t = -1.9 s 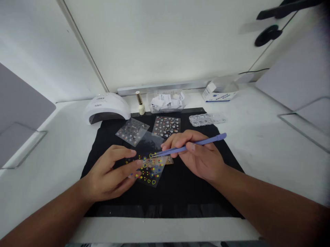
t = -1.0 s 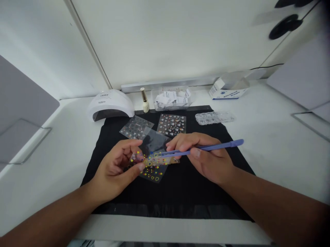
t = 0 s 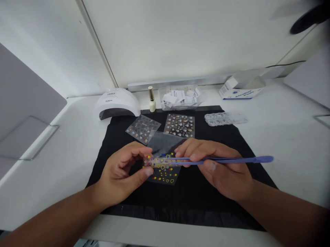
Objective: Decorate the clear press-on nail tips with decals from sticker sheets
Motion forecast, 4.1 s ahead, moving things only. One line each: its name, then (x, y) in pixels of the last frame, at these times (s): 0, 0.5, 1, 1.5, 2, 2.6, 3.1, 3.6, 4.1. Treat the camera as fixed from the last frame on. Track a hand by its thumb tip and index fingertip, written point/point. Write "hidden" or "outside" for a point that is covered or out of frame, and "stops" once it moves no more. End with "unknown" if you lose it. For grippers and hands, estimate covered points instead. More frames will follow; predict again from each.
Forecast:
purple tweezers: (211, 161) (213, 163) (209, 165) (207, 166) (209, 168) (209, 169) (214, 146) (220, 140) (219, 141)
yellow and blue sticker sheet: (164, 159) (168, 157) (165, 155) (165, 154) (165, 155) (165, 156) (162, 153) (151, 145) (148, 141)
tiny yellow decal: hidden hidden hidden hidden hidden hidden (166, 148) (173, 146) (173, 149)
left hand: (151, 169)/(154, 152) (153, 168)/(158, 153) (152, 165)/(155, 153) (150, 166)/(157, 158) (151, 166)/(158, 161) (152, 166)/(157, 160) (147, 156)/(147, 149) (138, 146)/(135, 138) (137, 142)/(133, 135)
right hand: (207, 163)/(193, 160) (201, 165)/(188, 163) (197, 169)/(184, 163) (194, 170)/(181, 164) (194, 170)/(179, 164) (195, 170)/(181, 165) (207, 142)/(199, 144) (211, 134)/(207, 137) (208, 136)/(205, 138)

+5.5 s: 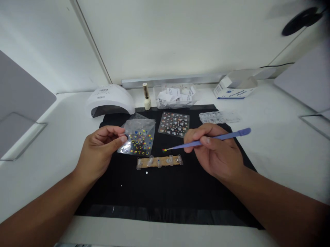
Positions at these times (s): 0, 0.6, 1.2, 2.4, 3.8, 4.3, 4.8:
purple tweezers: (209, 140) (205, 141) (194, 147) (187, 149) (189, 150) (180, 151) (174, 152)
tiny yellow decal: (165, 150) (163, 152) (153, 157) hidden hidden (142, 163) (138, 163)
left hand: (127, 136)/(123, 131) (127, 140)/(124, 133) (147, 169)/(154, 153) (150, 167)/(150, 163) (149, 166)/(152, 157) (137, 174)/(141, 162) (140, 171)/(141, 163)
right hand: (199, 136)/(195, 138) (195, 138)/(192, 137) (181, 147)/(179, 147) (173, 149)/(170, 151) (174, 150)/(172, 151) (167, 152)/(163, 154) (163, 153)/(157, 155)

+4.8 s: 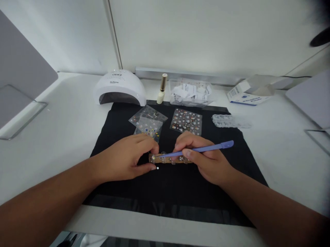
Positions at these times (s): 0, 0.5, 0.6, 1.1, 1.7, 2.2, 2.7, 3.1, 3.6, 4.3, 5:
purple tweezers: (195, 150) (195, 150) (195, 150) (201, 147) (199, 149) (195, 151) (194, 151) (200, 147) (213, 139) (219, 134) (213, 138)
left hand: (153, 166)/(155, 158) (155, 165)/(154, 158) (154, 165)/(155, 158) (155, 166)/(155, 156) (154, 167)/(155, 156) (153, 165)/(153, 159) (154, 164)/(153, 161) (155, 164)/(155, 164) (155, 163)/(148, 165) (153, 167)/(146, 158) (145, 142)/(143, 143)
right hand: (182, 150)/(175, 151) (182, 150)/(177, 152) (183, 149)/(178, 150) (189, 147)/(183, 147) (187, 149)/(182, 151) (182, 151)/(177, 154) (181, 151)/(176, 155) (187, 146)/(182, 149) (201, 135)/(198, 138) (206, 130)/(201, 132) (210, 131)/(201, 128)

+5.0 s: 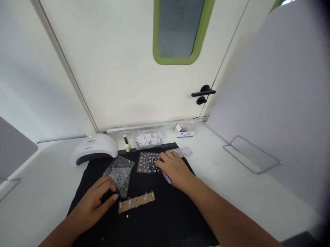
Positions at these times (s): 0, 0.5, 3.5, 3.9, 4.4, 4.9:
purple tweezers: (165, 174) (160, 180) stops
white wipe packet: hidden hidden hidden hidden (170, 147) (115, 211)
left hand: (115, 194)/(114, 195) (117, 193)/(116, 196) (112, 191)/(112, 186) (113, 189)/(114, 187) (109, 187)/(112, 185) (110, 206)/(109, 214)
right hand: (164, 168)/(159, 167) (161, 172)/(158, 174) (183, 133)/(181, 129) (183, 133)/(181, 131) (176, 141)/(176, 143) (126, 202)/(120, 205)

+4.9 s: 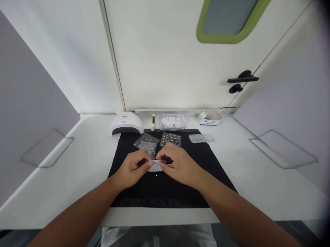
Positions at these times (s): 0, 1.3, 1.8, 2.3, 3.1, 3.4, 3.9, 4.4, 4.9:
white wipe packet: (156, 165) (158, 186) (212, 156) (200, 150) (184, 169) (195, 148) hidden hidden hidden
small white wipe pad: hidden hidden hidden hidden hidden (138, 137) (134, 151) (152, 166) (152, 169)
left hand: (153, 160)/(151, 167) (163, 171)/(153, 182) (152, 139)/(147, 147) (181, 113)/(179, 113) (183, 161)/(180, 166) (137, 132)/(134, 137) (134, 148)/(130, 152) (152, 162)/(156, 166) (153, 167)/(155, 170)
right hand: (162, 161)/(160, 162) (162, 183)/(170, 192) (223, 151)/(221, 160) (207, 149)/(203, 153) (187, 166)/(191, 175) (199, 142)/(202, 149) (191, 131)/(188, 125) (164, 202)/(158, 186) (150, 193)/(150, 173)

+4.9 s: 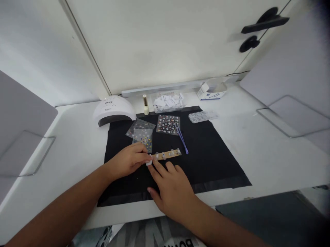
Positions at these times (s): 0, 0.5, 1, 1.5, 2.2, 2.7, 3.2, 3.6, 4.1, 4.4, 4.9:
small white wipe pad: (149, 161) (149, 160) (150, 160) (150, 160) (145, 147) (157, 157) (157, 155) (157, 158) (162, 151) (165, 158) (163, 157)
left hand: (149, 160)/(153, 161) (148, 157)/(152, 159) (148, 158)/(152, 159) (148, 158)/(151, 161) (142, 145)/(146, 146) (160, 153)/(162, 156) (157, 151)/(162, 157) (157, 153)/(162, 159) (161, 149)/(165, 153) (167, 154)/(168, 158) (166, 154)/(166, 157)
right hand: (149, 186)/(148, 164) (148, 186)/(147, 162) (146, 185)/(147, 161) (145, 186)/(147, 162) (149, 188)/(148, 163) (154, 187)/(154, 163) (152, 181)/(154, 159) (152, 180)/(154, 158) (153, 188)/(153, 162) (161, 186)/(160, 165) (158, 180)/(159, 158)

